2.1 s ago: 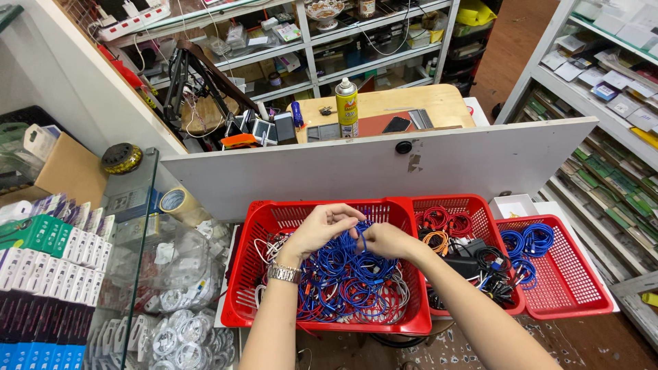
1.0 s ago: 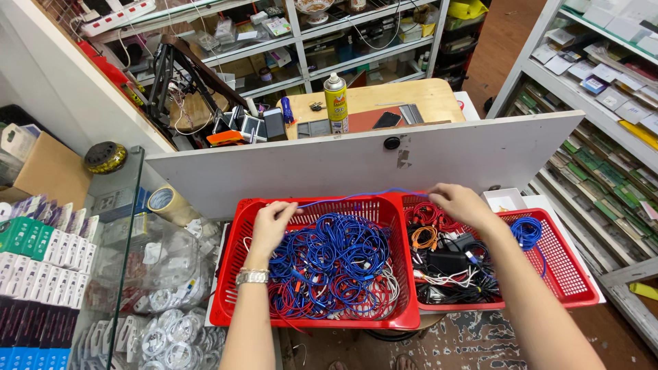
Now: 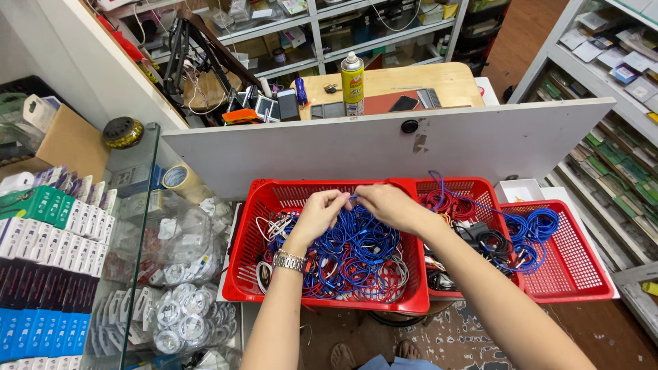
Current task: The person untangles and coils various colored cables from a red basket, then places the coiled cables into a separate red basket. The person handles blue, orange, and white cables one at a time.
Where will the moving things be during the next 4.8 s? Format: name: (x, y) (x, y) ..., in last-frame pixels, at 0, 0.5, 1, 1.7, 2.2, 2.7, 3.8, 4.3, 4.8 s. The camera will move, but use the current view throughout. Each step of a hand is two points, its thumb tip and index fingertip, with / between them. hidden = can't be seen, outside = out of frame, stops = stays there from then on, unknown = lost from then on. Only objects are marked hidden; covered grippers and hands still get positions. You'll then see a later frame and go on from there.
blue USB cable: (355, 197) (316, 192) (343, 199) (345, 205) (302, 184) (282, 215) (332, 207) (321, 183) (351, 197)
left hand: (346, 198)/(349, 213) (298, 166)/(312, 165) (339, 186)/(350, 204) (330, 192)/(339, 208) (315, 190)/(311, 187) (294, 222)/(283, 230) (335, 197)/(332, 220) (337, 182)/(329, 192) (344, 184)/(351, 199)
right hand: (363, 198)/(360, 190) (331, 235)/(323, 242) (368, 169)/(367, 171) (364, 191)/(355, 196) (358, 226)/(354, 234) (406, 181)/(410, 184) (387, 174)/(395, 175) (341, 218)/(337, 217) (359, 190)/(348, 183)

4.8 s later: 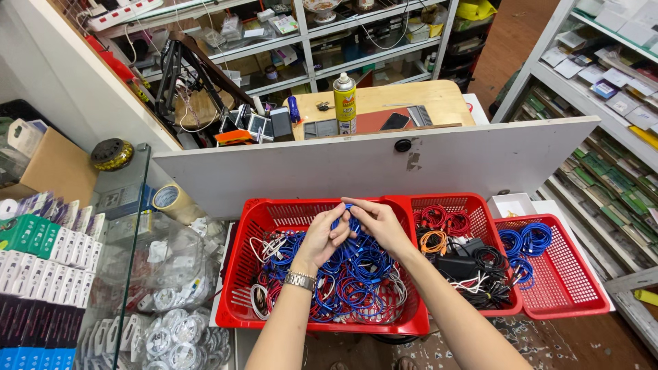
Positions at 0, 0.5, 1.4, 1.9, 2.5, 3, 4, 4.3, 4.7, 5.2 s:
blue USB cable: (347, 216) (353, 216) (399, 235) (482, 244) (544, 260) (520, 261) (523, 269) stops
blue USB cable: hidden hidden hidden hidden hidden hidden hidden hidden (295, 252) (302, 218)
left hand: (340, 203)/(348, 218) (343, 215)/(345, 218) (394, 231)/(395, 232) (479, 241)/(474, 240) (538, 252)/(538, 248) (517, 276)/(509, 275) (363, 224)/(365, 222) (292, 245)/(292, 241) (294, 259)/(285, 251) (277, 201)/(278, 205)
right hand: (355, 209)/(344, 201) (374, 211)/(373, 205) (404, 237)/(399, 233) (496, 245)/(488, 245) (545, 262)/(538, 269) (528, 266)/(530, 258) (381, 229)/(383, 228) (341, 240)/(342, 241) (310, 270)/(303, 259) (328, 226)/(322, 211)

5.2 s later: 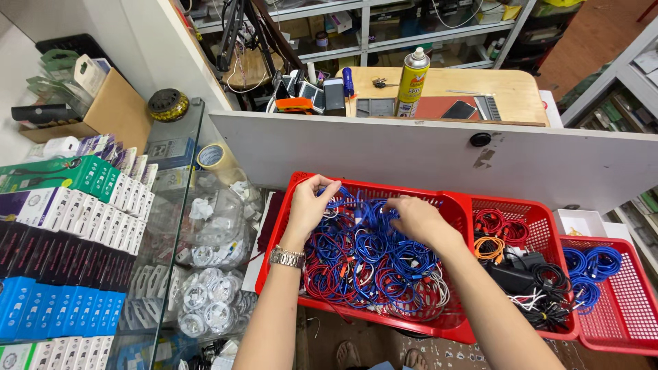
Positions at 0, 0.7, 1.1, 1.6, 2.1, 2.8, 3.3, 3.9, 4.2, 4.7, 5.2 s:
blue USB cable: (360, 206) (380, 178) (416, 221) (392, 214) (373, 220) (364, 219) (367, 210) (386, 209) (445, 224) (423, 226) (387, 200)
left hand: (339, 184)/(338, 188) (345, 208)/(351, 213) (348, 213)/(347, 204) (376, 208)/(389, 221) (355, 219)/(359, 239) (334, 196)/(345, 203) (363, 220)/(370, 223) (372, 210)/(381, 218) (374, 219)/(381, 223) (387, 234)/(390, 246) (372, 209)/(385, 213)
right hand: (386, 218)/(381, 201) (408, 155)/(405, 158) (433, 226)/(438, 234) (405, 228)/(399, 224) (387, 228)/(386, 238) (405, 246)/(409, 260) (383, 239)/(373, 232) (406, 238)/(396, 236) (524, 214)/(522, 195) (470, 210)/(468, 207) (430, 201)/(425, 202)

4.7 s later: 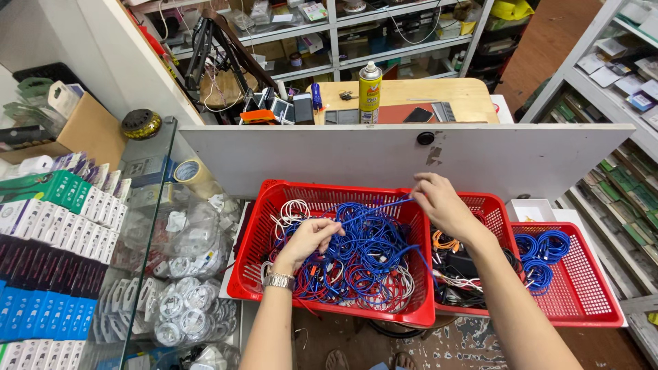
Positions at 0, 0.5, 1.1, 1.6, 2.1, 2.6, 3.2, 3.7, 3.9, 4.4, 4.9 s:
blue USB cable: (370, 212) (336, 190) (339, 212) (343, 235) (294, 183) (305, 195) (340, 202) (298, 212) (342, 232) (325, 198) (332, 190)
left hand: (339, 222)/(344, 233) (319, 198)/(330, 200) (331, 201)/(342, 217) (336, 236)/(329, 248) (271, 173)/(276, 166) (324, 214)/(311, 204) (345, 223)/(337, 226) (294, 219)/(286, 221) (341, 230)/(332, 241) (325, 186)/(330, 189) (315, 179)/(326, 189)
right hand: (407, 193)/(407, 191) (377, 189)/(376, 192) (364, 191)/(359, 195) (387, 220)/(384, 221) (373, 252)/(373, 249) (426, 213)/(422, 219) (395, 197)/(382, 198) (487, 180)/(473, 174) (402, 200)/(402, 186) (350, 250)/(342, 236) (373, 200)/(366, 197)

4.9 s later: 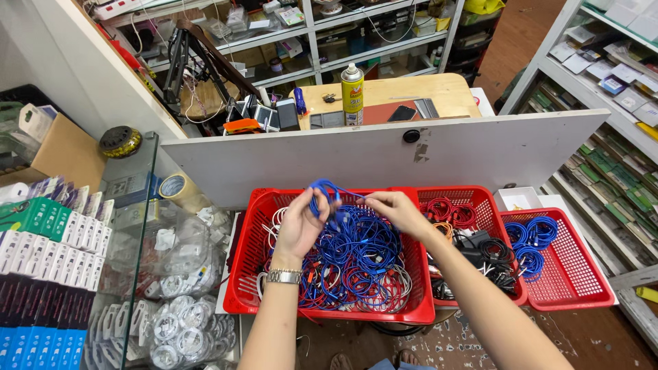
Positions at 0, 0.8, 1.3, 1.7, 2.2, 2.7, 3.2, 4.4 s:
blue USB cable: (325, 196) (339, 192) (363, 198) (405, 211) (455, 215) (521, 232) (556, 258) (551, 261)
left hand: (308, 187)/(319, 197) (340, 182)/(348, 182) (369, 193)/(367, 206) (404, 195)/(400, 211) (446, 219)/(444, 207) (511, 232)/(497, 217) (534, 280)/(536, 263) (384, 206)/(388, 208)
right hand: (366, 203)/(359, 201) (354, 221)/(351, 220) (370, 207)/(381, 183) (395, 209)/(394, 205) (447, 213)/(448, 212) (524, 235)/(517, 228) (556, 251)/(553, 248) (397, 213)/(394, 209)

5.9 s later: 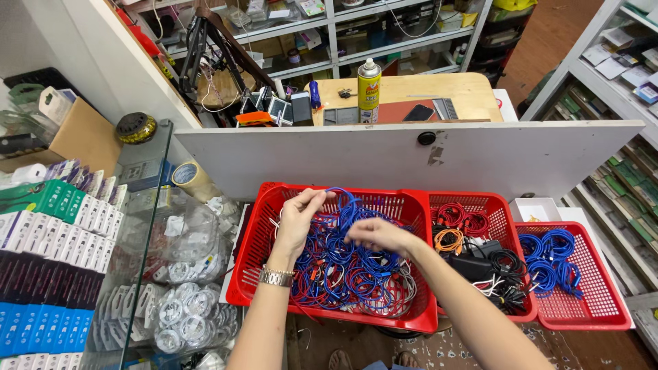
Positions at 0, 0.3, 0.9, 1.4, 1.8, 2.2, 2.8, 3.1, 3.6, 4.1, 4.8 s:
blue USB cable: (344, 206) (361, 190) (351, 200) (365, 214) (394, 219) (401, 222) (390, 225) (380, 215) (375, 203) (372, 208) (363, 216)
left hand: (323, 195)/(332, 195) (329, 213)/(334, 210) (315, 201)/(321, 197) (306, 207)/(309, 202) (388, 216)/(390, 223) (353, 226)/(356, 228) (366, 226)/(363, 235) (345, 219)/(350, 229) (369, 229)/(377, 224) (361, 193)/(362, 209) (362, 217)/(362, 238)
right hand: (350, 234)/(348, 242) (380, 185)/(372, 194) (373, 222)/(370, 232) (426, 211)/(422, 219) (402, 209)/(395, 204) (450, 233)/(446, 246) (407, 234)/(409, 214) (412, 207)/(405, 217) (407, 179)/(399, 188) (374, 218)/(372, 231) (442, 181)/(434, 185)

